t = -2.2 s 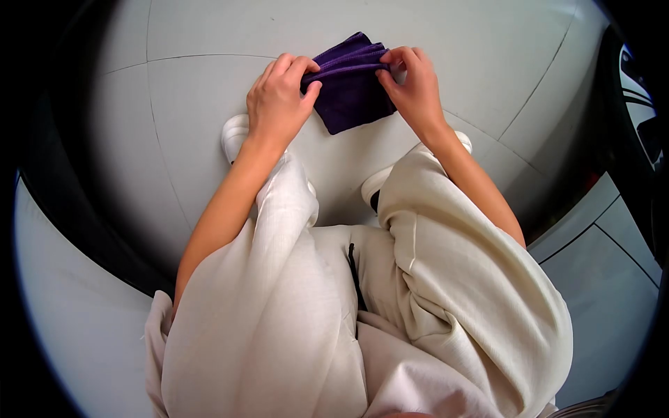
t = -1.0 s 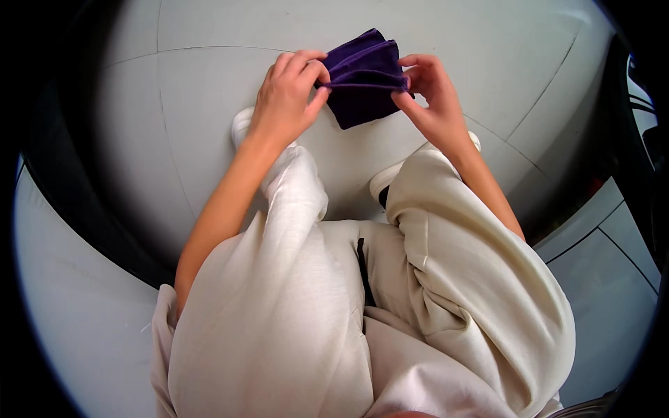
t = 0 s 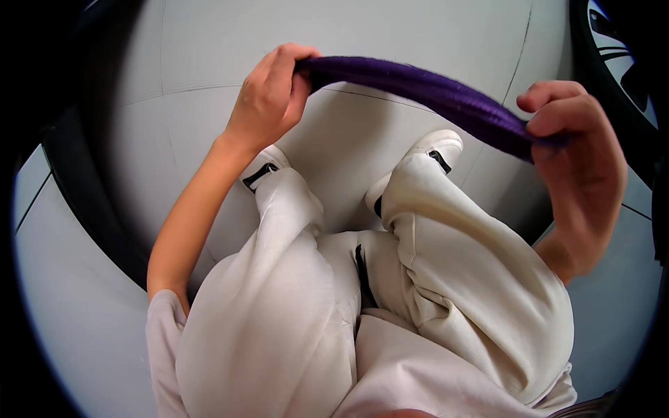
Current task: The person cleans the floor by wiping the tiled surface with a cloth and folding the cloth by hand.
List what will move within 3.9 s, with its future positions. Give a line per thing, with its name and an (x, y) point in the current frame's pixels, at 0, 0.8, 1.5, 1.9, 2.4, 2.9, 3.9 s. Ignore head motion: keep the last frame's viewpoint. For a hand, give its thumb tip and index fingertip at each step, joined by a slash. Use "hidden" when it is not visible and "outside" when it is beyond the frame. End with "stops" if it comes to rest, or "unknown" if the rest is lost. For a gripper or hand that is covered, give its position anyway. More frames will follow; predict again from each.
purple cloth: (429, 91) (482, 56) (500, 27) (486, 18) outside outside (366, 45)
left hand: (305, 75)/(315, 60) (318, 21)/(320, 5) outside outside unknown
right hand: (541, 152)/(536, 127) (592, 123)/(610, 93) (581, 99)/(586, 79) (590, 99)/(595, 83) (600, 91)/(603, 72) (579, 56)/(576, 37) (458, 94)/(449, 86)

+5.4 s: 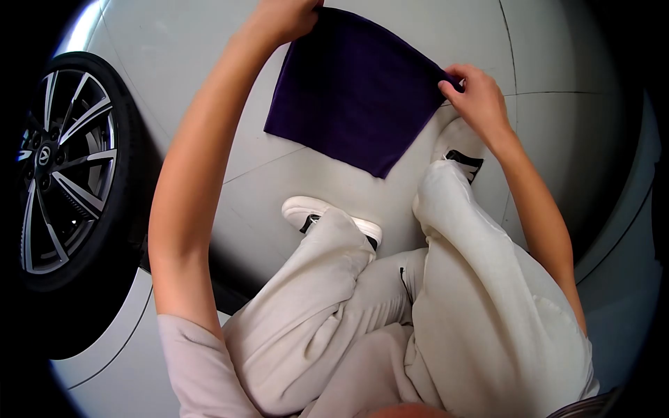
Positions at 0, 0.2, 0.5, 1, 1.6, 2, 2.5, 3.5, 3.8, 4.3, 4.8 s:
purple cloth: (353, 92) (351, 94) (346, 103) (338, 99) (239, 117) (280, 96) (286, 97) (300, 83) (298, 83) (290, 95) (297, 89)
left hand: (310, 9)/(311, 3) (314, 11)/(313, 5) (310, 10)/(307, 7) (265, 15)/(272, 9) (194, 115)/(188, 114) (264, 132)/(263, 131) (272, 138)/(275, 137) (243, 91)/(235, 88) (238, 93)/(231, 90) (284, 118)/(272, 112) (288, 130)/(285, 121)
right hand: (446, 83)/(448, 76) (448, 78)/(451, 78) (451, 74)/(455, 77) (450, 29)/(455, 25) outside (380, 41)/(379, 37) (395, 56)/(393, 51) (348, 2)/outside (355, 0)/outside (358, 51)/(360, 37) (383, 59)/(375, 56)

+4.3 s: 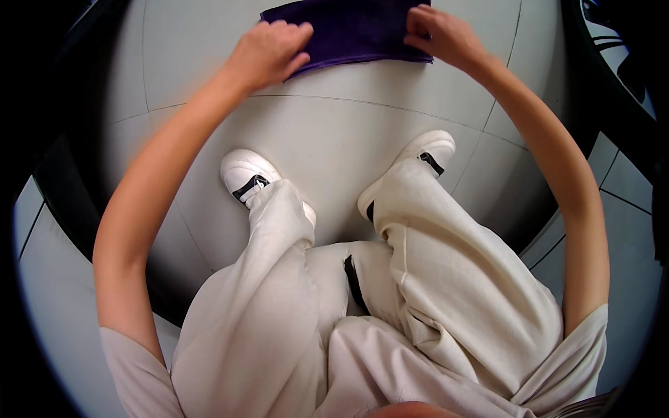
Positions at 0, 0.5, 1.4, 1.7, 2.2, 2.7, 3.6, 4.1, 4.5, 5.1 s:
purple cloth: (353, 31) (349, 33) (349, 39) (350, 39) (358, 40) (342, 44) (346, 32) (346, 32) (347, 23) (348, 17)
left hand: (303, 54)/(299, 41) (289, 70)/(297, 58) (291, 81)/(298, 71) (290, 78)/(302, 67) (289, 47)/(291, 38) outside outside unknown
right hand: (410, 39)/(421, 31) (415, 56)/(414, 51) (421, 65)/(419, 58) (417, 62)/(416, 55) (431, 32)/(432, 23) outside outside unknown

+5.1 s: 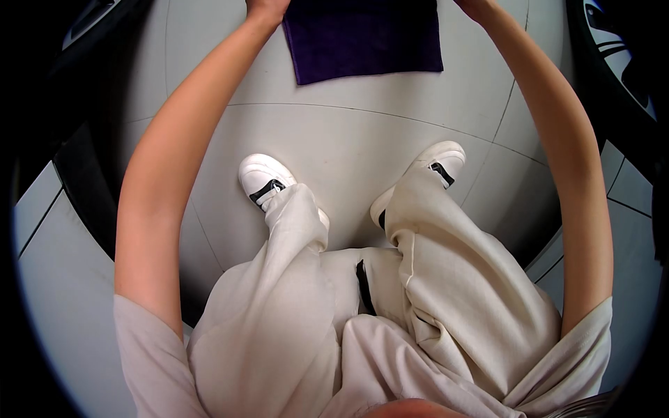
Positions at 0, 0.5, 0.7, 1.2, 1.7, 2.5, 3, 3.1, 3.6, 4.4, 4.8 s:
purple cloth: (364, 29) (367, 39) (366, 42) (365, 44) (365, 46) (370, 43) (328, 14) (316, 7) (372, 36) (366, 40) (339, 48)
left hand: outside (294, 59)/(299, 52) (296, 75)/(299, 69) (299, 83)/(297, 81) (298, 85)/(303, 81) (306, 26)/(303, 6) (305, 6)/outside (308, 26)/(300, 10) (336, 86)/(340, 71) (358, 41)/(349, 55) (332, 21)/(331, 26)
right hand: outside (457, 50)/(450, 43) (454, 69)/(449, 63) (447, 72)/(443, 68) (447, 72)/(443, 67) (437, 19)/(432, 9) outside outside (452, 39)/(452, 32) (410, 26)/(419, 19) (340, 80)/(334, 57)

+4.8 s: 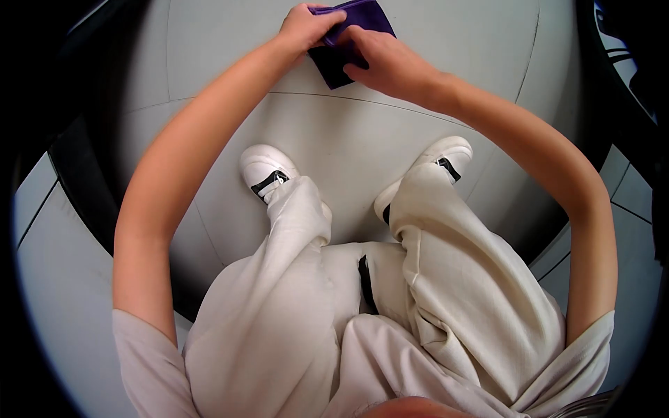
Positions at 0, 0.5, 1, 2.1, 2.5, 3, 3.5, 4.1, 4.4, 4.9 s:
purple cloth: (350, 37) (342, 45) (344, 45) (346, 44) (346, 45) (345, 41) (347, 41) (364, 64) (454, 59) (535, 27)
left hand: (343, 10)/(341, 14) (313, 26)/(303, 18) (305, 27)/(288, 18) (304, 30)/(294, 20) (315, 37)/(306, 12) (339, 82)/(341, 70) (336, 83)/(345, 75) (337, 106)/(341, 91) (323, 103)/(325, 93) (291, 160)/(292, 167)
right hand: (351, 68)/(345, 45) (373, 51)/(375, 32) (378, 42)/(386, 30) (394, 62)/(383, 55) (393, 62)/(386, 57) (392, 62)/(385, 57) (374, 29)/(392, 15) (377, 60)/(361, 62) (488, 64)/(463, 47) (510, 14)/(528, 15)

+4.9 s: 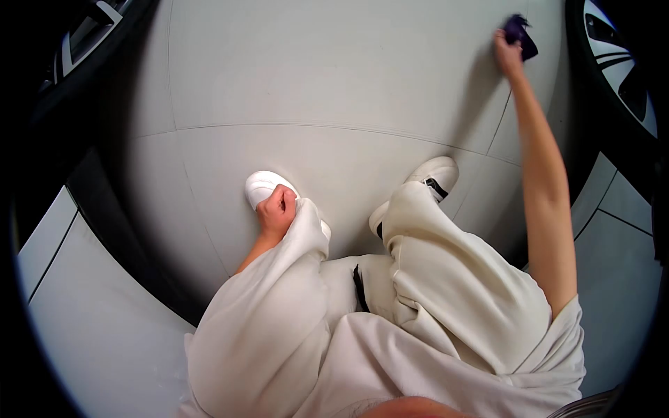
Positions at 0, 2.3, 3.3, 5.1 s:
purple cloth: (520, 38) hidden (476, 124) hidden

